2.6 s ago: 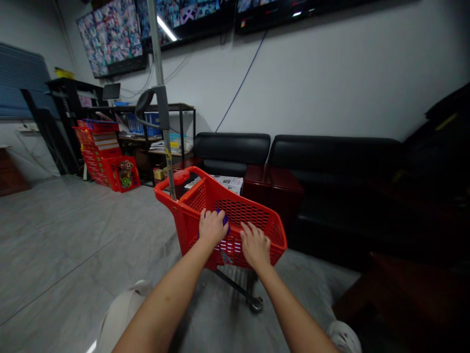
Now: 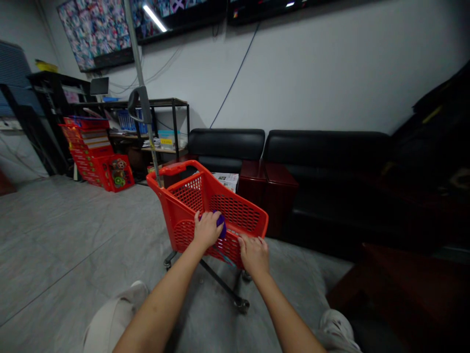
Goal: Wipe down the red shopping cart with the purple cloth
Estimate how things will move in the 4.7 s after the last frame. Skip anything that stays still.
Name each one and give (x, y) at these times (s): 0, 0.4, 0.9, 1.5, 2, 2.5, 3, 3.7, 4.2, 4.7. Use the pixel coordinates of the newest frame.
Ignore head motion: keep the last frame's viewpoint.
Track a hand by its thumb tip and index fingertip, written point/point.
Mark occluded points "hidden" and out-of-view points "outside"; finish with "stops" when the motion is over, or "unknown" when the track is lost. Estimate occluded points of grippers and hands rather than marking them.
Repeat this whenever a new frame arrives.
purple cloth: (221, 225) (215, 223) (215, 229) (222, 233) (215, 228) (201, 227) (205, 227) (199, 234) stops
left hand: (223, 224)/(222, 215) (216, 222)/(216, 214) (218, 232)/(219, 222) (225, 235)/(226, 226) (217, 227)/(219, 219) (203, 231)/(207, 223) (208, 230)/(209, 223) (200, 235)/(204, 229) (209, 235)/(208, 228) (207, 234)/(205, 228)
right hand: (241, 238)/(240, 237) (237, 241)/(235, 242) (240, 244)/(234, 239) (238, 243)/(235, 236) (234, 242)/(233, 242) (224, 241)/(222, 234) (224, 244)/(226, 233) (214, 244)/(216, 237) (218, 246)/(218, 235) (213, 246)/(212, 236)

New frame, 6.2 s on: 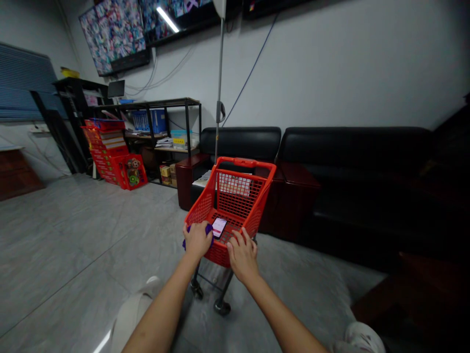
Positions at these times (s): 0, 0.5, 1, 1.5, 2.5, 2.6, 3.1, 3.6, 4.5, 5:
red shopping cart: (231, 209) (231, 211) (236, 211) (240, 211) (247, 212) (250, 212) (254, 213) (258, 215) (259, 218) (259, 221)
purple cloth: (207, 230) (212, 239) (218, 242) (217, 241) (210, 234) (209, 236) (218, 225) (217, 227) (223, 225) (226, 223)
left hand: (210, 230)/(210, 227) (215, 238)/(215, 231) (219, 242)/(220, 234) (220, 241)/(220, 233) (213, 234)/(213, 228) (210, 234)/(211, 229) (221, 228)/(217, 219) (220, 226)/(215, 221) (224, 224)/(219, 216) (230, 222)/(224, 217)
right hand: (229, 243)/(227, 240) (229, 249)/(227, 247) (230, 240)/(231, 236) (229, 240)/(230, 237) (227, 232)/(228, 227) (232, 229)/(232, 226) (231, 226)/(230, 228) (231, 229)/(229, 230) (242, 224)/(240, 227) (237, 226)/(236, 229)

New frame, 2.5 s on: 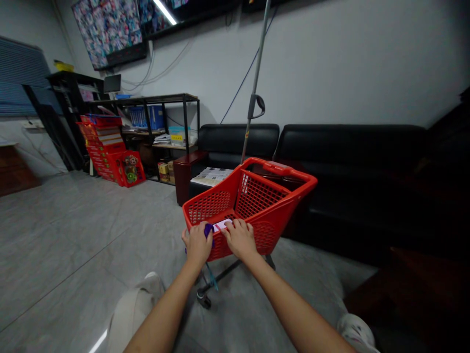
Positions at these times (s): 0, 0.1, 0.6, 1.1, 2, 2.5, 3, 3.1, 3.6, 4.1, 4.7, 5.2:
red shopping cart: (244, 209) (247, 209) (251, 209) (255, 212) (256, 215) (256, 217) (254, 218) (254, 217) (252, 217) (250, 217) (250, 217) (253, 215)
purple cloth: (208, 230) (207, 233) (216, 222) (214, 223) (220, 222) (223, 220) (217, 220) (219, 221) (222, 218) (221, 217) (218, 217) (230, 218)
left hand: (210, 231)/(210, 225) (207, 231)/(208, 225) (219, 224)/(215, 216) (217, 222)/(213, 218) (222, 221)/(216, 213) (227, 219)/(222, 214) (219, 218)/(214, 213) (222, 219)/(217, 212) (225, 216)/(220, 212) (221, 214)/(216, 210) (219, 214)/(215, 211) (233, 214)/(226, 213)
right hand: (225, 229)/(226, 224) (229, 226)/(229, 223) (228, 223)/(227, 225) (228, 225)/(226, 226) (239, 220)/(237, 223) (234, 222)/(233, 225) (231, 222)/(230, 226) (232, 222)/(230, 225) (245, 217)/(244, 221) stops

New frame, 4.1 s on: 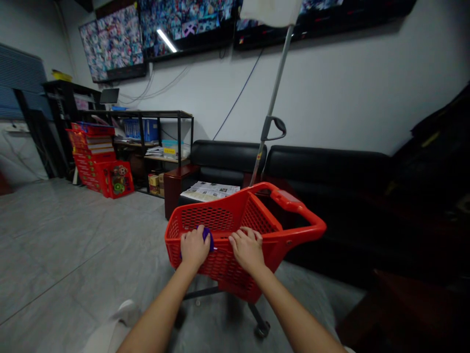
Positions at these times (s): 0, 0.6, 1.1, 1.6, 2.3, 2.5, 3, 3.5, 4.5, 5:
purple cloth: (208, 236) (205, 236) (217, 237) (223, 238) (213, 236) (213, 233) (225, 237) (230, 234) (229, 234) (221, 231)
left hand: (208, 234)/(203, 228) (206, 233)/(202, 229) (220, 234)/(214, 231) (224, 235)/(221, 228) (215, 231)/(211, 228) (215, 230)/(212, 227) (227, 233)/(223, 228) (233, 230)/(228, 225) (229, 229)/(226, 225) (223, 228)/(220, 224)
right hand: (232, 236)/(232, 240) (232, 235)/(232, 240) (234, 235)/(234, 238) (237, 235)/(236, 238) (253, 232)/(254, 235) (251, 232)/(250, 236) (254, 233)/(253, 237) (245, 232)/(244, 237) (239, 231)/(238, 237) (254, 237)/(254, 236)

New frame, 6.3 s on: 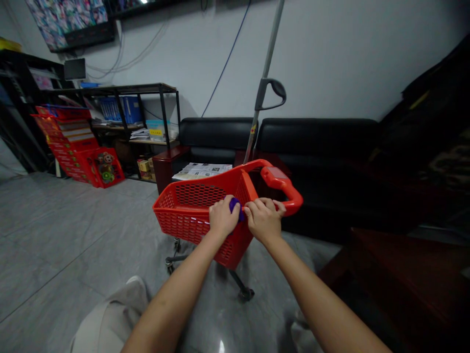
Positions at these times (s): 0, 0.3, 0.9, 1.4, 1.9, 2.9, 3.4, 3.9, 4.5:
purple cloth: (234, 206) (228, 208) (246, 205) (238, 206) (230, 205) (221, 203) (212, 201) (203, 198) (204, 199)
left hand: (235, 204)/(231, 199) (230, 205)/(227, 200) (250, 205)/(245, 196) (242, 203)/(239, 196) (232, 203)/(232, 195) (225, 201)/(225, 194) (213, 197)/(216, 191) (204, 195)/(207, 187) (204, 196)/(208, 189)
right hand: (247, 207)/(246, 208) (247, 209)/(245, 206) (258, 207)/(258, 206) (249, 208)/(248, 205) (241, 211)/(239, 206) (264, 203)/(257, 193) (246, 200)/(245, 189) (235, 202)/(236, 189) (244, 197)/(243, 185)

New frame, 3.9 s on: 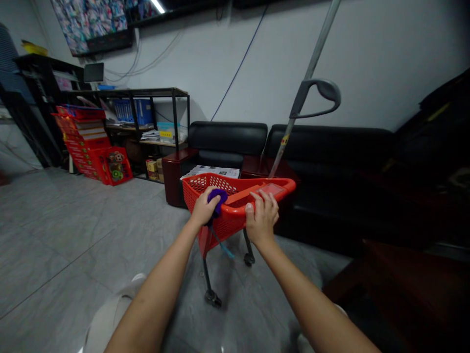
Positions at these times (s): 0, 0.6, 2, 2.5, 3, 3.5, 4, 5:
purple cloth: (217, 200) (220, 201) (209, 196) (207, 193) (206, 194) (210, 193) (227, 190) (222, 190)
left hand: (219, 197)/(221, 190) (220, 199)/(223, 192) (216, 196)/(211, 184) (211, 192)/(206, 183) (207, 191)/(202, 183) (211, 191)/(206, 181) (231, 193)/(229, 179) (224, 192)/(222, 178)
right hand: (250, 206)/(251, 194) (259, 201)/(257, 190) (236, 200)/(235, 191) (235, 201)/(233, 191) (233, 202)/(232, 191) (246, 202)/(244, 192) (244, 203)/(243, 192) (243, 205)/(241, 197)

